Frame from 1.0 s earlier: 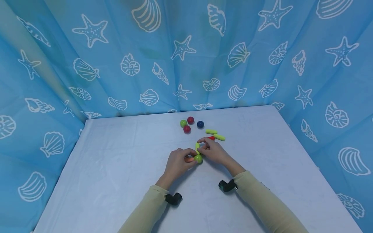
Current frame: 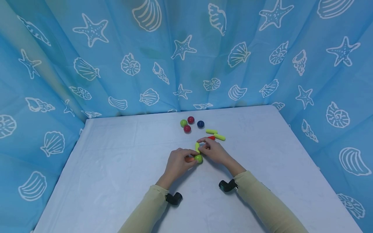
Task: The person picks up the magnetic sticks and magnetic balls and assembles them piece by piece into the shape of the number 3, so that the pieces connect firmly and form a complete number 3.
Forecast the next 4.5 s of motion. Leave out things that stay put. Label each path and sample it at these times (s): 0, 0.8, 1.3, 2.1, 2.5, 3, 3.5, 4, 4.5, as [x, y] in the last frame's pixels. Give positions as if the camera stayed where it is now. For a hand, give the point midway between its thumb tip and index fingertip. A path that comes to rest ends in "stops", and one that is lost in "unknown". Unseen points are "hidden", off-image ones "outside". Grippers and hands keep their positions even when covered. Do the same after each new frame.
right hand: [201, 144] [200, 144] [200, 144] [202, 141] [203, 138] [204, 132] [204, 126] [204, 124] [204, 122]

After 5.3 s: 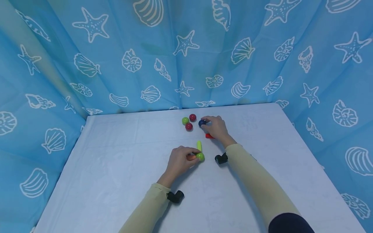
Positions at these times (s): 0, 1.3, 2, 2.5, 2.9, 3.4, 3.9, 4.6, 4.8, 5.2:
dark blue magnetic ball: [202, 124] [199, 132] [200, 136] stops
right hand: [204, 122] [202, 131] [202, 134] [203, 135] [203, 135] [203, 135] [203, 135] [203, 135] [204, 135] [208, 135]

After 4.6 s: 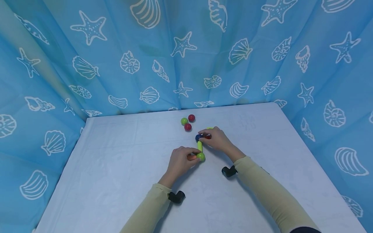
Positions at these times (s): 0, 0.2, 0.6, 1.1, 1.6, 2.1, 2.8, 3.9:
right hand: [202, 135] [203, 135] [207, 135] [212, 135] [212, 136] [213, 138] [212, 140] [213, 141]

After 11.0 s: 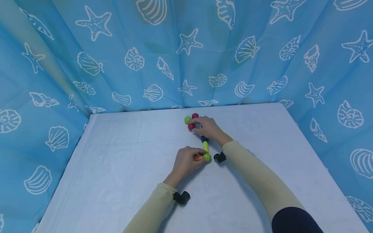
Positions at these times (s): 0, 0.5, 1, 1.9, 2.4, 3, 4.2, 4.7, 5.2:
red magnetic ball: [192, 127] [193, 129] [193, 128] [195, 124] [200, 121] [205, 119] [203, 122] stops
right hand: [194, 127] [195, 128] [195, 127] [198, 123] [202, 120] [208, 118] [205, 120] stops

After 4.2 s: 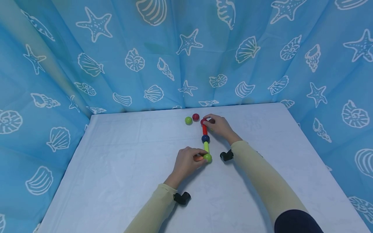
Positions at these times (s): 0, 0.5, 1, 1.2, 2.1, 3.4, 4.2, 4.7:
right hand: [206, 121] [206, 121] [206, 122] [206, 122] [208, 123] [222, 125] [227, 135] [224, 136]

